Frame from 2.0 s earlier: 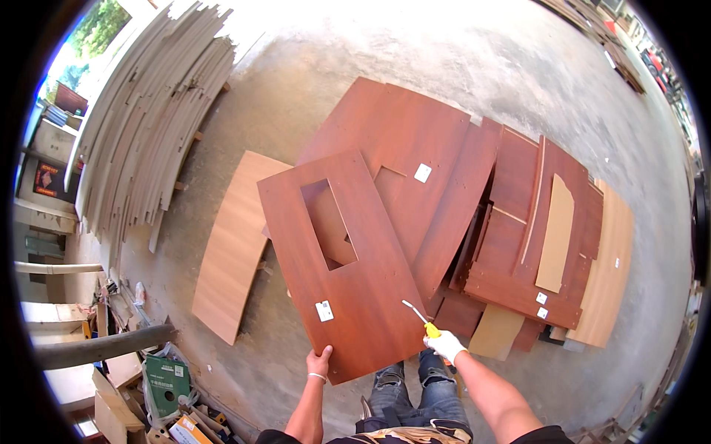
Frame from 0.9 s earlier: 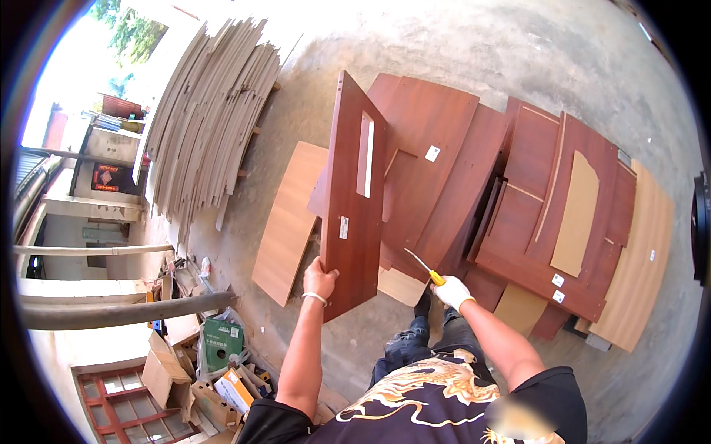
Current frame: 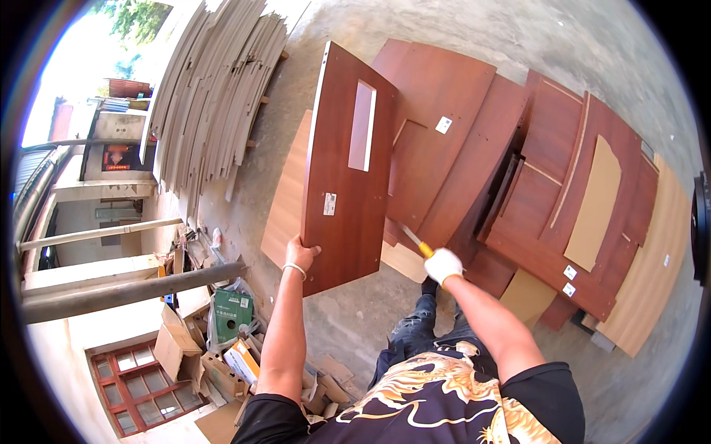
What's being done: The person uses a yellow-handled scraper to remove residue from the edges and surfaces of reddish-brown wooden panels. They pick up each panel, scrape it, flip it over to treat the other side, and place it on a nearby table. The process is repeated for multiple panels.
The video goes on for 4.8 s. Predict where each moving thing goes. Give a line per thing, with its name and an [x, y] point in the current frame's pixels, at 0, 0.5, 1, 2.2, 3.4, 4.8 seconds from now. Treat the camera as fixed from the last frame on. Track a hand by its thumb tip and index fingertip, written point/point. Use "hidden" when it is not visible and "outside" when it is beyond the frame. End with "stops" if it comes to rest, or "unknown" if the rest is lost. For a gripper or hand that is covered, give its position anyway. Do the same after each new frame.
reddish-brown panel with rectangular cutout: [350, 172] [350, 173] [351, 171] [423, 188] [339, 187] [359, 171]
yellow-handled tool with metal tip: [424, 249] [422, 208] [399, 267] [448, 249] [435, 263] [430, 127]
left hand: [319, 248]/[315, 236] [320, 250]/[316, 236] [322, 244]/[316, 232] [395, 257]/[389, 255] [317, 252]/[310, 247] [333, 246]/[327, 237]
right hand: [427, 259]/[433, 262] [422, 221]/[429, 224] [405, 274]/[410, 272] [434, 261]/[448, 246] [428, 277]/[435, 268] [421, 142]/[432, 158]

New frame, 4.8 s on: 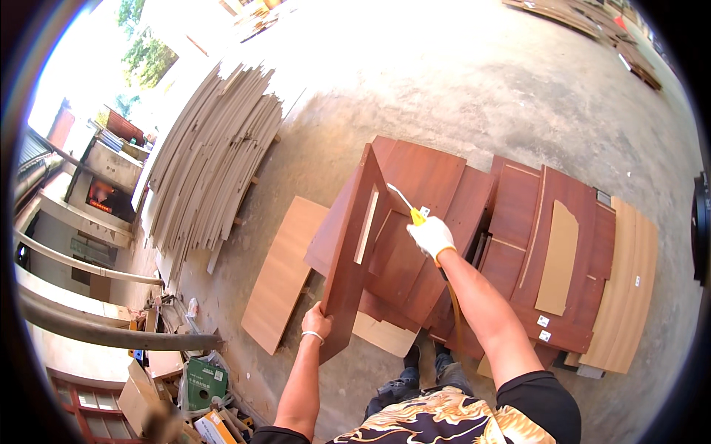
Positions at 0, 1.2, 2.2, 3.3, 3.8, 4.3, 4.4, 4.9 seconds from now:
reddish-brown panel with rectangular cutout: [354, 253] [344, 259] [346, 261] [388, 273] [398, 265] [375, 283] [371, 282] [372, 267]
yellow-handled tool with metal tip: [416, 215] [378, 320] [376, 339] [455, 343] [486, 346] [500, 346] [500, 338] [430, 327]
left hand: [330, 318]/[325, 310] [324, 317]/[319, 298] [328, 313]/[324, 304] [420, 318]/[413, 294] [400, 252]/[400, 248] [374, 273]/[375, 273] [364, 280]/[367, 277] [358, 278]/[348, 271]
right hand: [409, 228]/[417, 241] [379, 323]/[389, 323] [377, 353]/[388, 351] [447, 347]/[448, 348] [471, 352]/[471, 348] [485, 350]/[488, 341] [484, 345]/[486, 338] [427, 340]/[431, 343]

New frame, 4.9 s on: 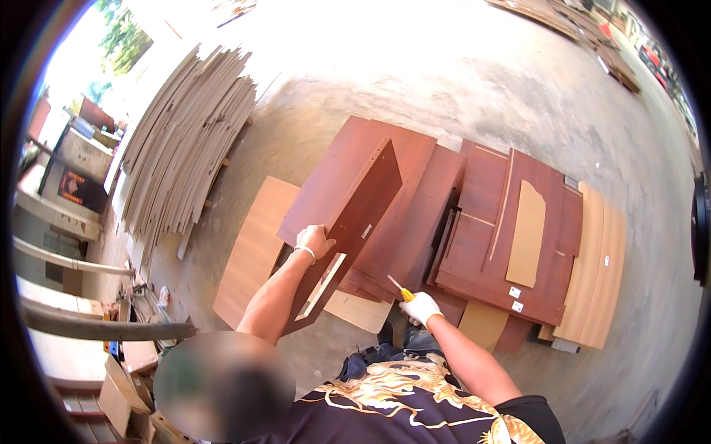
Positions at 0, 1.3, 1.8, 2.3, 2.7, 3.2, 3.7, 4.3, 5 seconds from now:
reddish-brown panel with rectangular cutout: [347, 233] [345, 208] [343, 215] [329, 231] [315, 248] [327, 248] [351, 284] [444, 442] hidden
yellow-handled tool with metal tip: [405, 294] [364, 239] [387, 280] [372, 323] [345, 339] [338, 352] [371, 389] outside outside
left hand: [334, 244]/[324, 238] [316, 243]/[306, 234] [315, 271]/[308, 257] [314, 288]/[311, 277] [313, 286]/[314, 274] [318, 278]/[317, 267] [333, 289]/[334, 282] [413, 411]/[416, 407] outside
right hand: [403, 306]/[407, 310] [367, 247]/[372, 252] [388, 288]/[393, 292] [375, 330]/[380, 332] [344, 347]/[354, 347] [339, 359]/[349, 359] [365, 398]/[373, 393] outside outside

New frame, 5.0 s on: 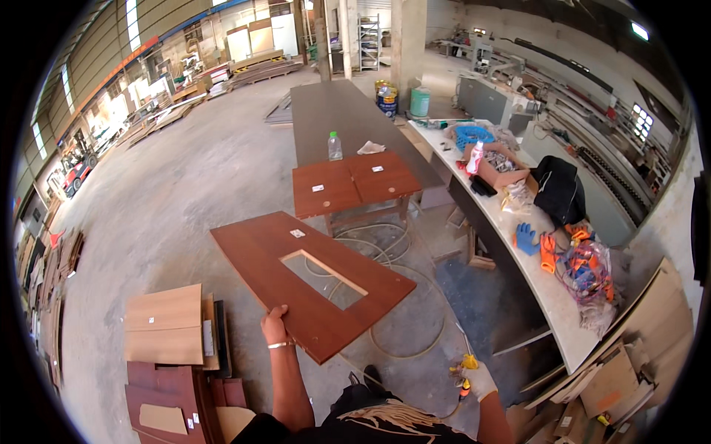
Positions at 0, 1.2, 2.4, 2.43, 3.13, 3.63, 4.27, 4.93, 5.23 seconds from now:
reddish-brown panel with rectangular cutout: [306, 272] [374, 160] [345, 182] [345, 182] hidden hidden hidden hidden hidden
yellow-handled tool with metal tip: [469, 361] [442, 250] [379, 276] [370, 282] [300, 428] [200, 437] outside outside outside
left hand: [281, 307]/[281, 299] [375, 210]/[378, 211] [376, 355]/[377, 356] [377, 368]/[378, 368] [388, 430]/[389, 431] outside outside outside outside
right hand: [459, 371]/[457, 365] [442, 256]/[437, 255] [388, 280]/[378, 287] [381, 285]/[370, 292] [309, 427]/[310, 420] [212, 441]/[212, 440] outside outside outside

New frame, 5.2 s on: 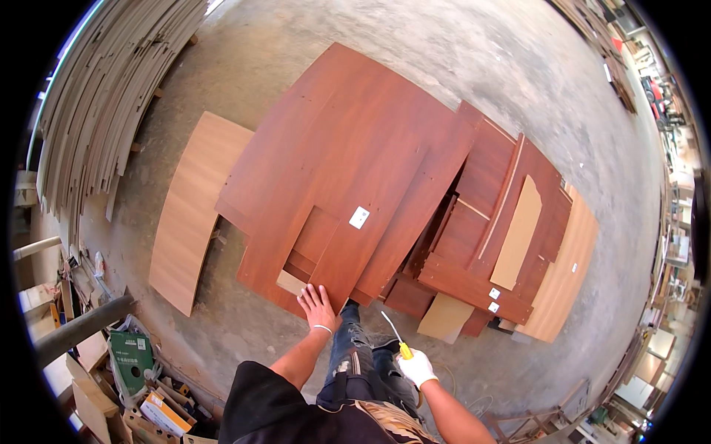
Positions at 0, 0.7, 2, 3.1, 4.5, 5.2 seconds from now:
reddish-brown panel with rectangular cutout: [331, 202] [319, 212] [332, 173] [349, 209] [323, 170] [330, 172]
yellow-handled tool with metal tip: [404, 350] [414, 344] [417, 330] [409, 266] [389, 315] [400, 292]
left hand: [339, 314]/[319, 285] [315, 306]/[301, 275] [304, 266]/[298, 258] [281, 256]/[276, 260] [278, 225]/[263, 216] [280, 228]/[269, 219]
right hand: [399, 356]/[402, 354] [409, 351]/[410, 348] [408, 342]/[411, 342] [393, 274]/[404, 260] [385, 327]/[383, 318] [394, 305]/[393, 304]

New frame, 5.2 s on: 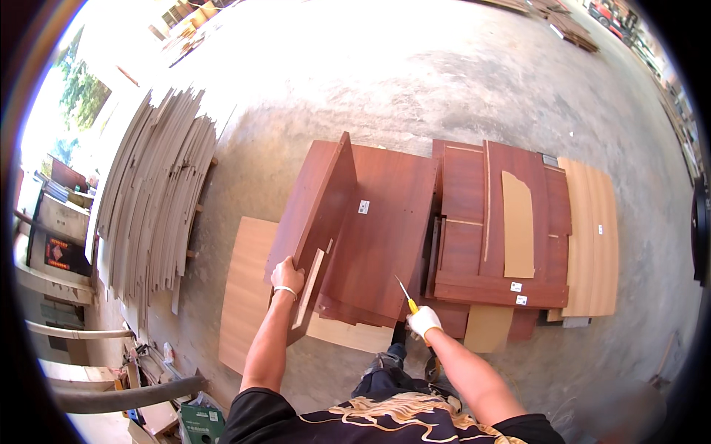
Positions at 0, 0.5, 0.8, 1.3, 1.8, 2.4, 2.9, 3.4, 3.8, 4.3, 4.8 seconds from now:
reddish-brown panel with rectangular cutout: [324, 228] [321, 229] [326, 232] [315, 231] [315, 235] [316, 240] [314, 241] [323, 233] [289, 204] [262, 217] [257, 211]
yellow-handled tool with metal tip: [412, 305] [393, 336] [393, 292] [367, 263] [378, 266] [342, 346] [347, 351] [390, 342] [406, 341] [413, 337] [374, 317]
left hand: [302, 271]/[294, 266] [314, 219]/[305, 216] [315, 230]/[306, 218] [301, 260]/[290, 255] [302, 263]/[288, 252] [306, 259]/[297, 252] [304, 259]/[296, 258] [316, 227]/[308, 223] [259, 238]/[253, 240] [253, 275]/[248, 269] [252, 258]/[250, 253]
right hand: [409, 316]/[410, 317] [394, 345]/[394, 339] [386, 299]/[396, 302] [361, 275]/[374, 279] [376, 274]/[385, 275] [353, 352]/[355, 349] [358, 356]/[361, 356] [395, 350]/[397, 348] [409, 350]/[409, 347] [415, 347]/[415, 344] [379, 329]/[383, 326]

